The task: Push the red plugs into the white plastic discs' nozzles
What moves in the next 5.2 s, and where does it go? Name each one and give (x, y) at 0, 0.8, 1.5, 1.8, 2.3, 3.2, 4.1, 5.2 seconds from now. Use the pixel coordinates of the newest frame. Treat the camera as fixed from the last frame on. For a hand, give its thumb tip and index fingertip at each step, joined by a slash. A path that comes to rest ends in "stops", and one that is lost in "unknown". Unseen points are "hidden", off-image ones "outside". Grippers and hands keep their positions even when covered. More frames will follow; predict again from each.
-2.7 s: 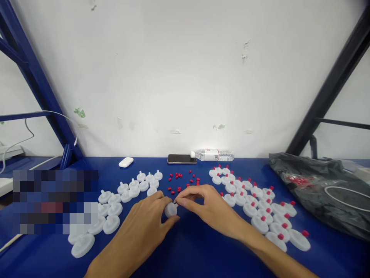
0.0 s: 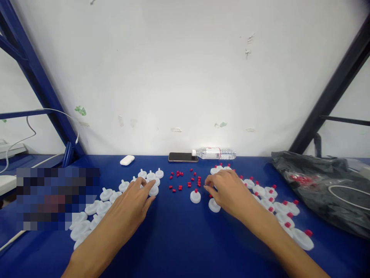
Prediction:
white plastic disc with nozzle: (154, 191) (159, 201) (174, 204) (177, 202) (181, 208) (181, 213) (208, 210) hidden
white plastic disc with nozzle: (156, 181) (156, 181) (156, 181) (156, 181) (156, 181) (156, 181) (156, 181) (166, 199)
small red plug: hidden hidden (179, 199) (182, 205) (184, 212) hidden (209, 204) hidden
left hand: (150, 194)/(155, 183) (156, 202)/(163, 196) (171, 209)/(176, 207) (175, 209)/(179, 198) (179, 214)/(177, 214) (151, 195)/(158, 191) (144, 202)/(161, 182) (163, 198)/(173, 195)
right hand: (207, 185)/(207, 190) (218, 192)/(218, 202) (181, 202)/(176, 203) (181, 212)/(178, 192) (179, 221)/(168, 202) (178, 220)/(172, 213) (167, 251)/(160, 213) (196, 192)/(197, 197)

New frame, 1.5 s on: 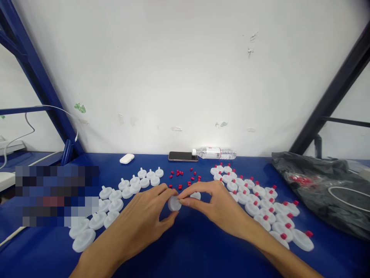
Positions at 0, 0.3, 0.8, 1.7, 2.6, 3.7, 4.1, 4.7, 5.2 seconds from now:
white plastic disc with nozzle: (175, 203) (178, 201) (182, 207) (182, 212) (208, 210) hidden hidden hidden hidden
white plastic disc with nozzle: (155, 181) (155, 181) (155, 181) (155, 181) (155, 181) (166, 198) (168, 205) (167, 203) (169, 200)
small red plug: (179, 198) (182, 205) (184, 212) hidden (210, 204) hidden hidden hidden hidden
left hand: (171, 209)/(176, 206) (175, 208)/(180, 197) (179, 214)/(177, 213) (151, 194)/(158, 190) (144, 201)/(161, 181) (163, 197)/(173, 194) (164, 208)/(172, 204) (164, 208)/(171, 205) (168, 206)/(172, 198)
right hand: (182, 201)/(177, 203) (182, 211)/(179, 192) (180, 221)/(168, 201) (178, 220)/(172, 213) (167, 251)/(160, 213) (196, 191)/(197, 196) (203, 188)/(201, 187) (201, 187)/(201, 191) (179, 201)/(178, 204)

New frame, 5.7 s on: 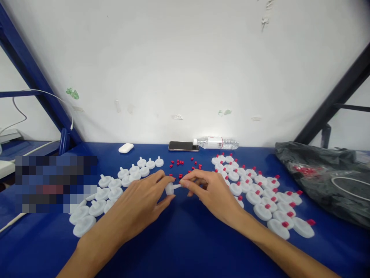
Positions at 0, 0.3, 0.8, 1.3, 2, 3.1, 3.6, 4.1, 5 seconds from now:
white plastic disc with nozzle: (170, 188) (169, 186) (173, 185) (182, 200) (192, 192) (212, 198) (212, 198) (212, 198) hidden
white plastic disc with nozzle: (135, 177) (135, 177) (135, 177) (135, 177) (138, 176) (171, 201) (171, 201) (170, 199) (173, 197)
small red plug: (181, 183) (181, 182) (181, 182) hidden hidden hidden hidden (207, 191) hidden
left hand: (169, 194)/(174, 184) (170, 191)/(173, 180) (174, 192)/(178, 179) (185, 211)/(179, 201) (137, 166)/(137, 161) (170, 195)/(171, 196) (168, 205)/(175, 197) (168, 202)/(175, 196) (173, 201)/(175, 200)
right hand: (182, 181)/(179, 186) (182, 182)/(180, 186) (182, 181)/(178, 177) (180, 201)/(172, 179) (187, 178)/(187, 188) (201, 169)/(200, 176) (204, 177)/(196, 182) (201, 175)/(199, 174) (183, 190)/(177, 190)

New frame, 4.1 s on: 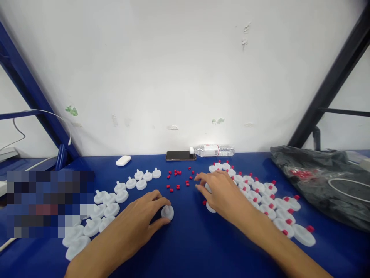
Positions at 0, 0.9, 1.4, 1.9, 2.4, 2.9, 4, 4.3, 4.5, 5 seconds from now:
white plastic disc with nozzle: (168, 212) (170, 211) (171, 207) (180, 211) (185, 201) (177, 209) (184, 208) (203, 192) hidden hidden
white plastic disc with nozzle: (141, 185) (141, 185) (141, 185) (141, 185) (141, 185) (141, 185) (142, 185) (158, 196) (167, 203) (173, 211)
small red plug: hidden (174, 201) (175, 205) hidden hidden hidden (185, 198) hidden hidden hidden
left hand: (166, 217)/(172, 210) (170, 215)/(173, 214) (171, 214)/(173, 212) (179, 216)/(182, 204) (142, 180)/(145, 172) (192, 210)/(194, 193) (136, 201)/(150, 175) (152, 199)/(167, 186) (163, 203)/(174, 190) (169, 216)/(175, 209)
right hand: (198, 186)/(196, 185) (178, 203)/(172, 204) (174, 208)/(174, 208) (173, 227)/(164, 212) (177, 204)/(172, 197) (175, 226)/(165, 208) (186, 201)/(178, 200) (206, 186)/(196, 184) (196, 188)/(187, 183) (189, 192)/(189, 198)

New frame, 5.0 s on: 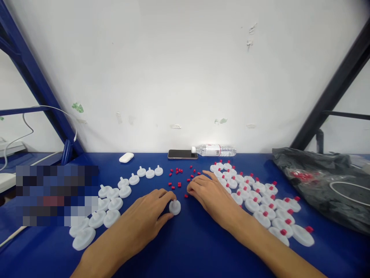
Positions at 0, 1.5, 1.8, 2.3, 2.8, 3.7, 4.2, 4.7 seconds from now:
white plastic disc with nozzle: (112, 219) (112, 219) (112, 219) (112, 219) (112, 219) (112, 219) (111, 218) (145, 210)
left hand: (170, 211)/(177, 205) (173, 216)/(176, 213) (175, 211)/(178, 207) (174, 208)/(177, 204) (177, 204)/(181, 195) (169, 206)/(173, 195) (115, 199)/(115, 200) (143, 202)/(150, 206)
right hand: (191, 190)/(190, 195) (181, 203)/(175, 202) (181, 200)/(180, 198) (183, 196)/(181, 196) (176, 205)/(172, 184) (179, 201)/(180, 203) (192, 204)/(178, 202) (201, 206)/(181, 196)

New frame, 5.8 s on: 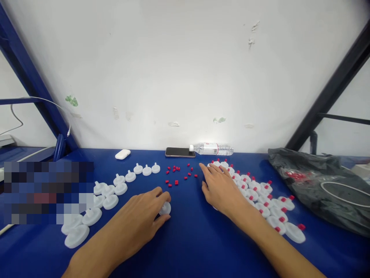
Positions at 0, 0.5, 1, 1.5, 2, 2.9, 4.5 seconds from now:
white plastic disc with nozzle: (165, 208) (165, 208) (166, 208) (168, 202) (168, 203) (183, 199) hidden
small red plug: hidden hidden hidden (179, 189) (176, 200) hidden hidden
left hand: (165, 212)/(169, 209) (165, 211)/(169, 210) (166, 212)/(170, 209) (169, 206)/(172, 205) (172, 207)/(169, 208) (166, 201)/(166, 185) unknown
right hand: (207, 180)/(201, 166) (209, 177)/(205, 178) (216, 177)/(210, 182) (180, 191)/(179, 191) (177, 203)/(174, 201) (179, 195)/(176, 186) (195, 184)/(191, 189)

